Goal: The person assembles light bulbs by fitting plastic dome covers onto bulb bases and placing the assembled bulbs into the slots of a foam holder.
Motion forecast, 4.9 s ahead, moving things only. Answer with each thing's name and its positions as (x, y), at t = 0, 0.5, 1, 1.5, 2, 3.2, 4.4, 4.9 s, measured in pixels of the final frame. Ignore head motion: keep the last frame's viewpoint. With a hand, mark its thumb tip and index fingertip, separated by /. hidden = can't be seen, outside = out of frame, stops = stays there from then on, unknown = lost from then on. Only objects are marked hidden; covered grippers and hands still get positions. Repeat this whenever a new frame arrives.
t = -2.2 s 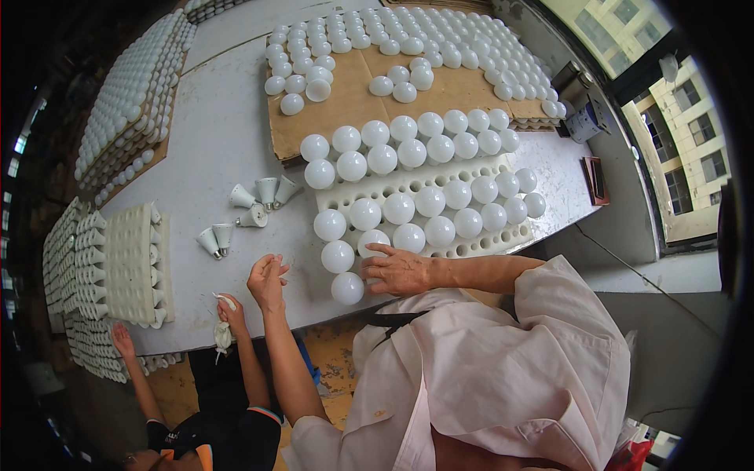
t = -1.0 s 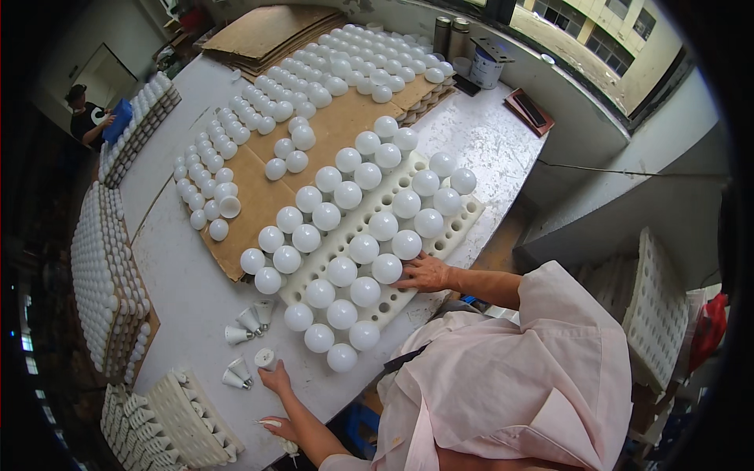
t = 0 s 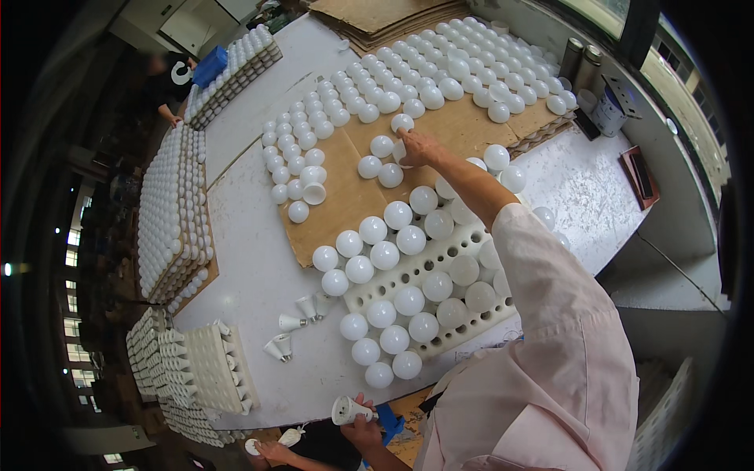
white LED bulb base: (350, 411) (397, 369) (389, 394) (398, 395) (393, 399) (397, 418) (441, 352) hidden
white plastic dome cover: (402, 152) (411, 151) (408, 244) (417, 355) (412, 369) (416, 408) (459, 341) (426, 353)
left hand: (361, 415)/(348, 398) (409, 376)/(403, 351) (409, 394)/(401, 370) (417, 394)/(413, 370) (412, 399)/(411, 374) (422, 412)/(422, 397) (356, 378)/(351, 370) (324, 353)/(306, 340)
right hand: (405, 161)/(400, 132) (408, 160)/(414, 131) (412, 261)/(399, 221) (429, 363)/(407, 326) (423, 384)/(403, 345) (420, 411)/(401, 401) (456, 351)/(467, 314) (447, 357)/(433, 330)

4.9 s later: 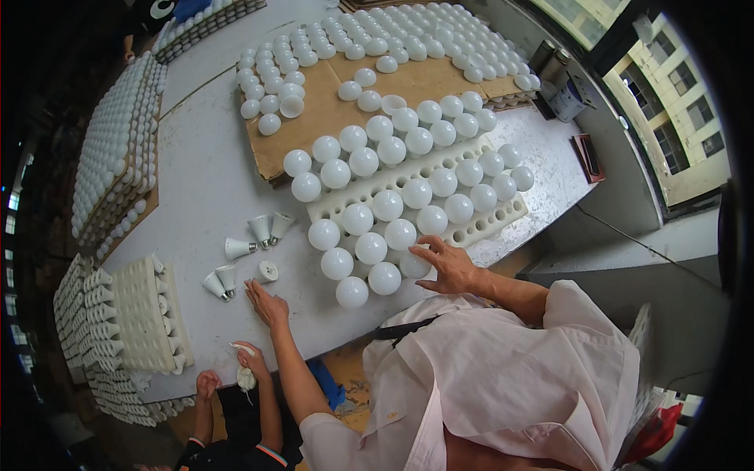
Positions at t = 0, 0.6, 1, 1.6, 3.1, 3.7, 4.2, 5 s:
white LED bulb base: (267, 272) (276, 276) (272, 308) (343, 317) (372, 325) (374, 331) (400, 319) hidden
white plastic dome cover: (394, 105) (388, 105) (421, 102) (377, 280) (393, 296) (393, 315) (405, 308) (456, 242)
left hand: (272, 297)/(253, 280) (287, 300)/(269, 294) (302, 307)/(290, 306) (368, 296)/(352, 285) (388, 326)/(382, 312) (392, 327)/(385, 324) (395, 316)/(400, 319) (397, 294)/(404, 290)
right hand: (424, 282)/(413, 248) (386, 114)/(390, 94) (418, 107)/(417, 93) (378, 297)/(362, 277) (403, 323)/(366, 283) (396, 335)/(363, 302) (404, 329)/(387, 311) (449, 260)/(449, 222)

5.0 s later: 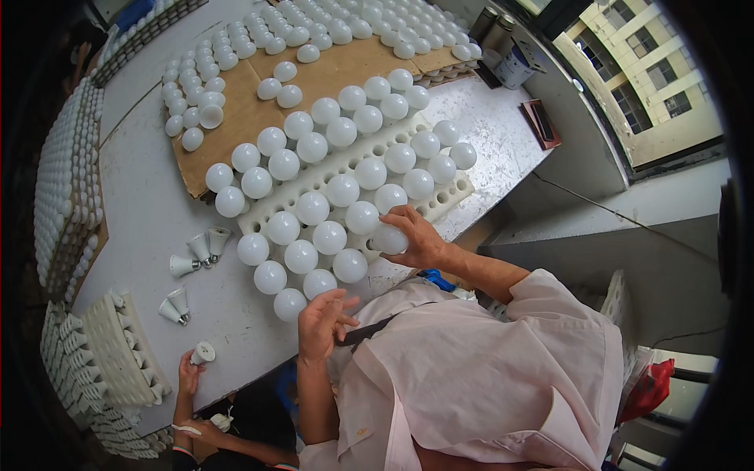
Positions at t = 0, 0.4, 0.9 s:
white LED bulb base: hidden (206, 311) (212, 293)
left hand: (334, 301)/(343, 294) (223, 328)/(211, 320) (222, 304)/(202, 297)
right hand: (387, 256)/(380, 218) (384, 237)/(372, 209) (299, 110)/(296, 89)

